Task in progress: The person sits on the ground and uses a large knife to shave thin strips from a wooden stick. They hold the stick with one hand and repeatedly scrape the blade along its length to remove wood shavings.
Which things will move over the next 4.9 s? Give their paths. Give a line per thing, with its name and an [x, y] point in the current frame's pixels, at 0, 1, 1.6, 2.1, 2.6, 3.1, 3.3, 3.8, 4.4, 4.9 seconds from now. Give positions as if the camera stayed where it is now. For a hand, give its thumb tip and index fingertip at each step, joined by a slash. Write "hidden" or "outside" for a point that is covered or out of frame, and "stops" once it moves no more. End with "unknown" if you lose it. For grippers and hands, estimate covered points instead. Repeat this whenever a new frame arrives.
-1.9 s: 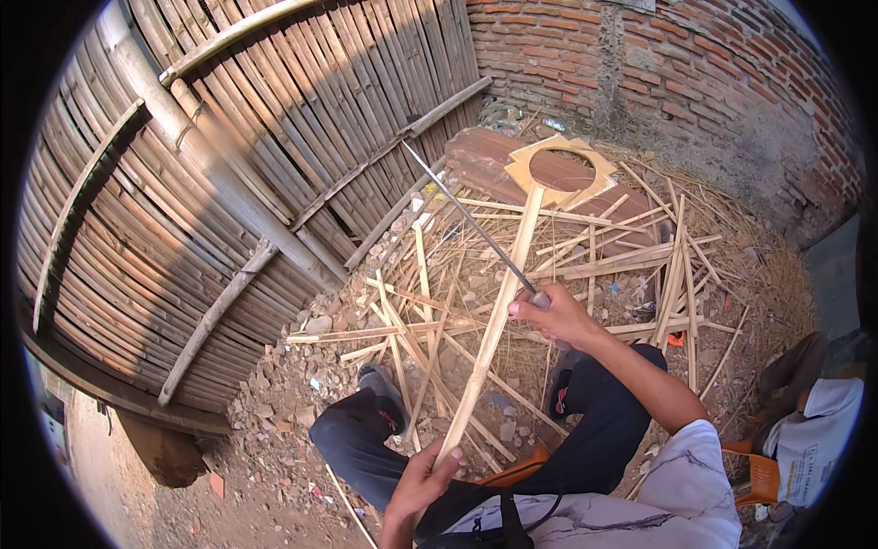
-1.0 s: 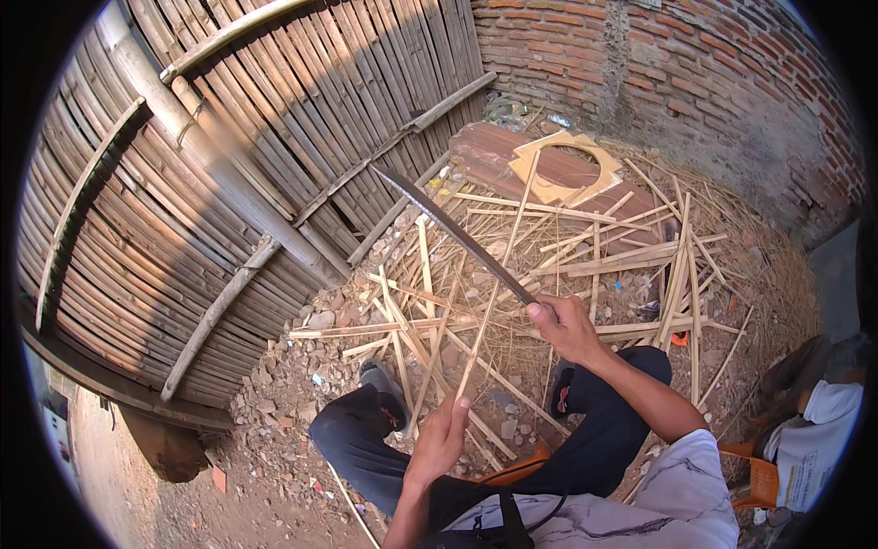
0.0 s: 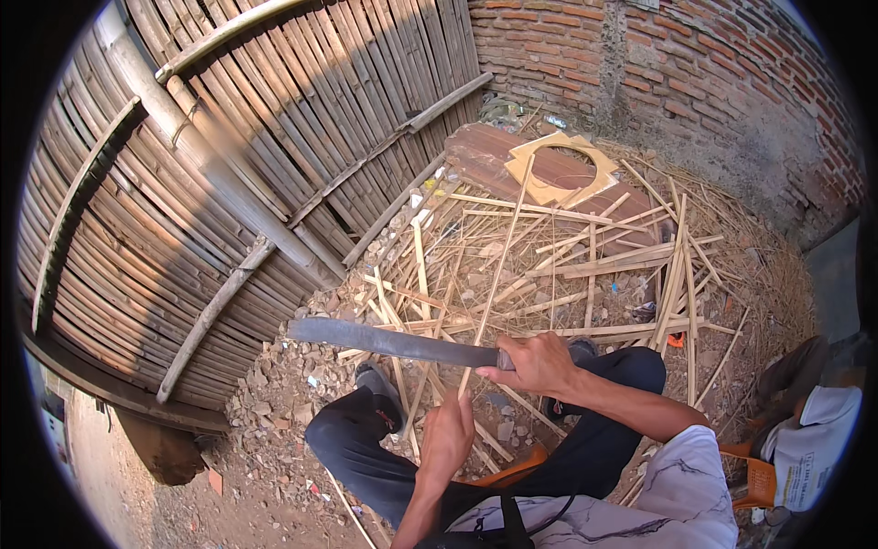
large machete knife: [418, 347] [428, 320] [425, 323] [444, 286] [439, 310] [462, 247] [436, 304] [470, 243] [449, 287] [476, 242]
long flat bamboo stick: [480, 329] [485, 327] [480, 333] [497, 312] [492, 323] [481, 334] [480, 332] [466, 349] [457, 351] [446, 359]
left hand: [467, 395]/[463, 401] [467, 399]/[463, 404] [462, 403]/[457, 401] [468, 423]/[465, 426] [459, 419]/[454, 428] [445, 437]/[442, 447] [446, 430]/[442, 439] [427, 463]/[424, 471] [424, 462]/[423, 466] [413, 467]/[412, 476]
right hand: [480, 378]/[506, 352] [487, 359]/[510, 343] [489, 355]/[518, 342] [503, 328]/[528, 317] [499, 343]/[522, 320] [511, 309]/[522, 319] [495, 341]/[525, 327] [523, 292]/[541, 307] [504, 314]/[527, 289] [510, 286]/[533, 286]

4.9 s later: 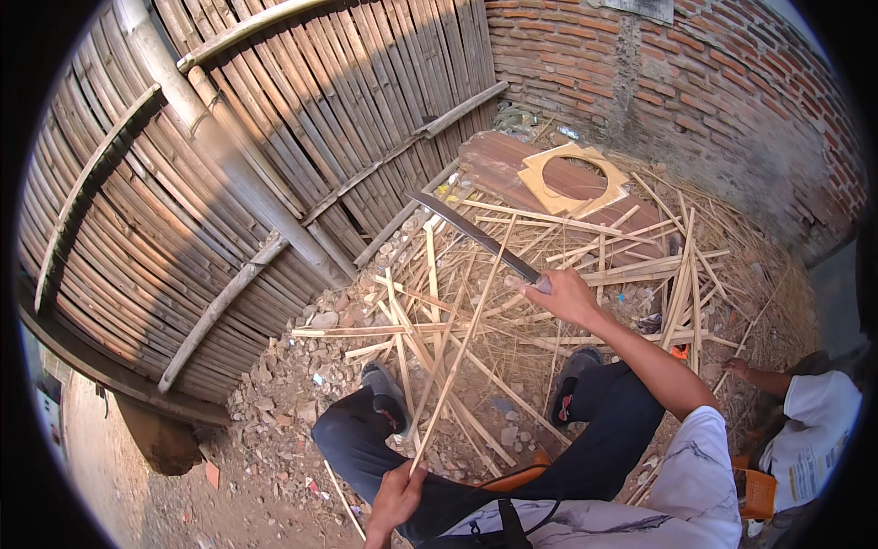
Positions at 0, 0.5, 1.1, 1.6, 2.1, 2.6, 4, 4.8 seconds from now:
large machete knife: [492, 246] [483, 251] [575, 181] [422, 356] [426, 317] [433, 312] [484, 257] [505, 246]
long flat bamboo stick: [458, 360] [466, 360] [455, 336] [482, 310] [485, 314] [482, 307] [474, 355] [474, 362]
left hand: [421, 465]/[419, 475] [432, 467]/[428, 478] [436, 432]/[435, 456] [456, 404]/[451, 411] [459, 411]/[455, 414] [461, 405]/[462, 416] [441, 458]/[441, 466] [439, 469]/[440, 484]
right hand: [525, 291]/[546, 292] [551, 281]/[554, 271] [586, 242]/[594, 252] [504, 365]/[502, 345] [506, 339]/[506, 330] [513, 333]/[513, 323] [548, 287]/[552, 283] [564, 281]/[564, 274]

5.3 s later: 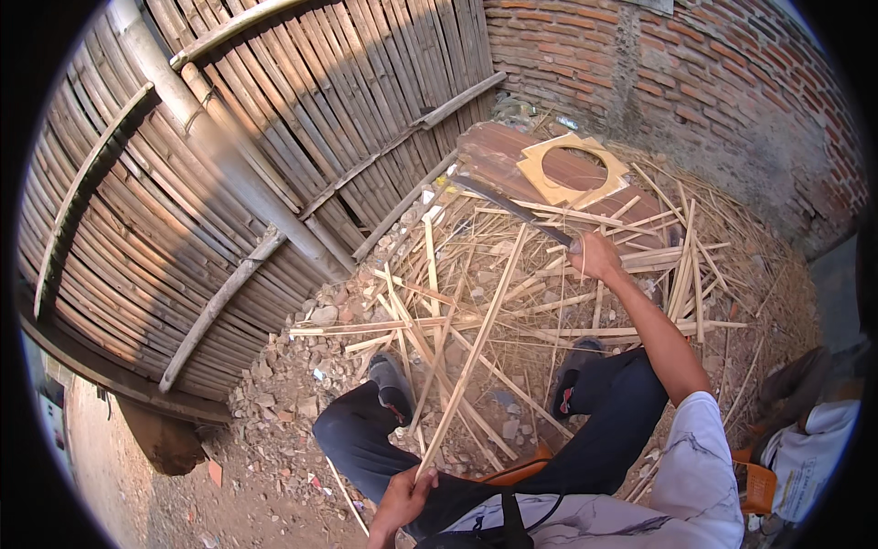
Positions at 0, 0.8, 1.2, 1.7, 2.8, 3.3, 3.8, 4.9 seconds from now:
large machete knife: [524, 214] [529, 178] [429, 329] [444, 274] [476, 233] [486, 230] [493, 229] [463, 265]
long flat bamboo stick: [471, 364] [460, 321] [479, 301] [481, 307] [486, 323] [478, 336] [485, 349] [481, 339]
left hand: [431, 469]/[432, 484] [442, 411]/[457, 422] [454, 396]/[459, 413] [457, 405]/[456, 417] [457, 429]/[457, 435] [449, 441]/[450, 451] [447, 456]/[446, 461] [443, 451]/[442, 458]
right hand: [575, 256]/[576, 251] [562, 241]/[576, 258] [492, 352]/[516, 326] [499, 310]/[521, 304] [522, 278]/[539, 286] [525, 267]/[552, 287] [535, 261]/[568, 278] [521, 287]/[553, 290]

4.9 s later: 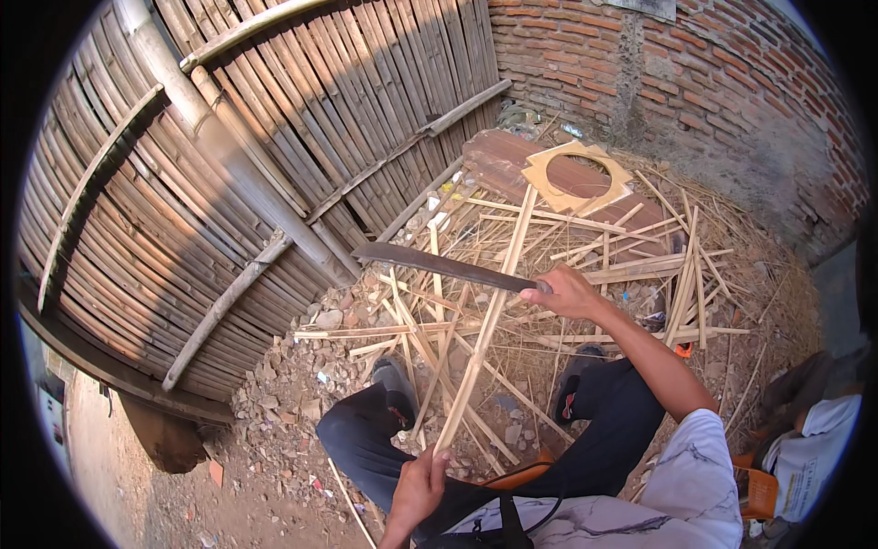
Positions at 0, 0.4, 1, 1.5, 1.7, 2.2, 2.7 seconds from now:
large machete knife: [464, 272] [526, 208] [567, 164] [421, 332] [420, 380] [411, 350] [419, 342]
long flat bamboo stick: [481, 344] [449, 347] [463, 327] [482, 307] [480, 310] [470, 295] [479, 302]
left hand: [444, 455]/[443, 462] [409, 446]/[422, 465] [430, 421]/[430, 440] [460, 401]/[452, 414] [469, 396]/[465, 406] [481, 393]/[462, 409] [484, 396]/[459, 399]
right hand: [521, 293]/[552, 297] [565, 245]/[591, 272] [556, 247]/[568, 260] [506, 344]/[509, 329] [502, 361]/[501, 346] [502, 352]/[506, 347] [510, 341]/[517, 339]

